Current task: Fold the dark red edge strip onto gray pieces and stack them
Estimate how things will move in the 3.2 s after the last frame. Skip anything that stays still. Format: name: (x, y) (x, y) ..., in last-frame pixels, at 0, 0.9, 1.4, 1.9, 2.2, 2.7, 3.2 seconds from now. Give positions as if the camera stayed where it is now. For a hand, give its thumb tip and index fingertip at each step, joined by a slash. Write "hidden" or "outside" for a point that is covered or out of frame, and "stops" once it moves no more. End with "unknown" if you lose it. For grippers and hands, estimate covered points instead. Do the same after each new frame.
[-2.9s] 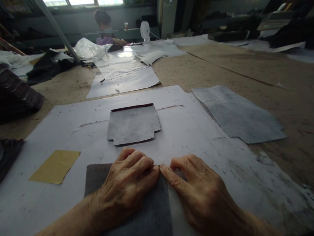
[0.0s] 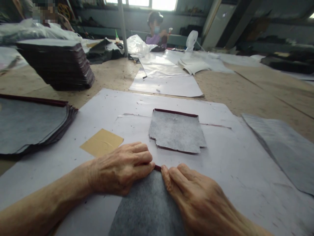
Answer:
gray piece with dark red edge: (147, 208) (151, 205) (153, 205) (155, 208) (161, 210) (148, 181) (176, 184)
left hand: (145, 169)/(155, 172) (128, 161)/(145, 167) (124, 187)/(141, 186) (123, 191)/(140, 185) (122, 189)/(140, 187) (148, 179)/(152, 176) (156, 164)/(153, 163)
right hand: (177, 183)/(162, 178) (164, 178)/(145, 162) (164, 177)/(141, 160) (164, 179)/(136, 163) (167, 167)/(162, 169) (157, 178)/(152, 171) (217, 182)/(221, 193)

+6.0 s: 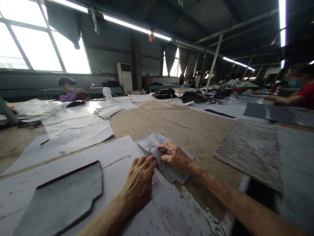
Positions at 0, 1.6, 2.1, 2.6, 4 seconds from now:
gray piece with dark red edge: (168, 161) hidden outside hidden hidden

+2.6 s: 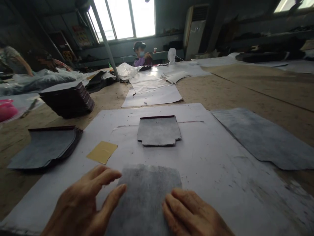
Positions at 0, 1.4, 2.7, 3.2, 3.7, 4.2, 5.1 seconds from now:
gray piece with dark red edge: (145, 203) (157, 208) (149, 204) (144, 203) (139, 202) (133, 197) (129, 194)
left hand: (125, 189)/(122, 180) (169, 181)/(177, 177) (152, 177)/(162, 172) (148, 177)/(159, 172) (136, 174)/(148, 172) (127, 172)/(141, 168) (117, 170)/(129, 169)
right hand: (178, 211)/(162, 204) (201, 206)/(181, 190) (190, 183)/(175, 181) (170, 185)/(159, 177) (165, 182)/(155, 175) (155, 178)/(144, 174) (141, 178)/(133, 179)

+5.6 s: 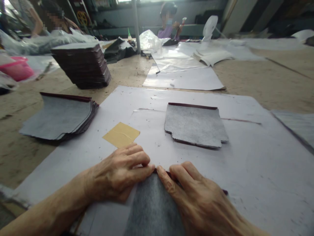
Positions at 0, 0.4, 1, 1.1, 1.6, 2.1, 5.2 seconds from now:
gray piece with dark red edge: (164, 211) (163, 210) (160, 212) (159, 212) (161, 215) (170, 224) (220, 170)
left hand: (141, 175)/(159, 173) (127, 177)/(148, 178) (132, 206)/(148, 187) (132, 204)/(148, 185) (133, 205)/(149, 184) (129, 203)/(149, 190) (185, 144)/(170, 152)
right hand: (174, 189)/(158, 168) (175, 189)/(154, 168) (175, 192)/(148, 166) (175, 191)/(147, 167) (173, 189)/(147, 165) (181, 176)/(173, 177) (269, 159)/(264, 170)

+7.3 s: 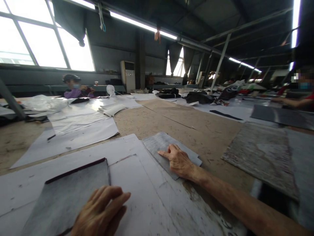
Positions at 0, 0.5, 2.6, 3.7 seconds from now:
gray piece with dark red edge: (177, 157) (175, 158) outside outside
right hand: (165, 158)/(161, 153) (167, 160)/(165, 158) outside outside

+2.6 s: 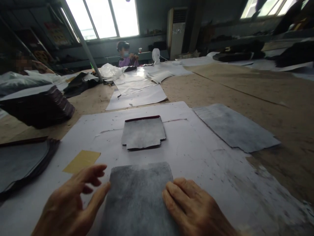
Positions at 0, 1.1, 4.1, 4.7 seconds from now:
gray piece with dark red edge: (137, 200) (147, 206) (128, 202) (127, 209)
left hand: (116, 185)/(112, 169) (155, 176)/(167, 170) (130, 173)/(141, 172) (126, 176)/(138, 171)
right hand: (176, 205)/(161, 194) (173, 199)/(164, 198) unknown

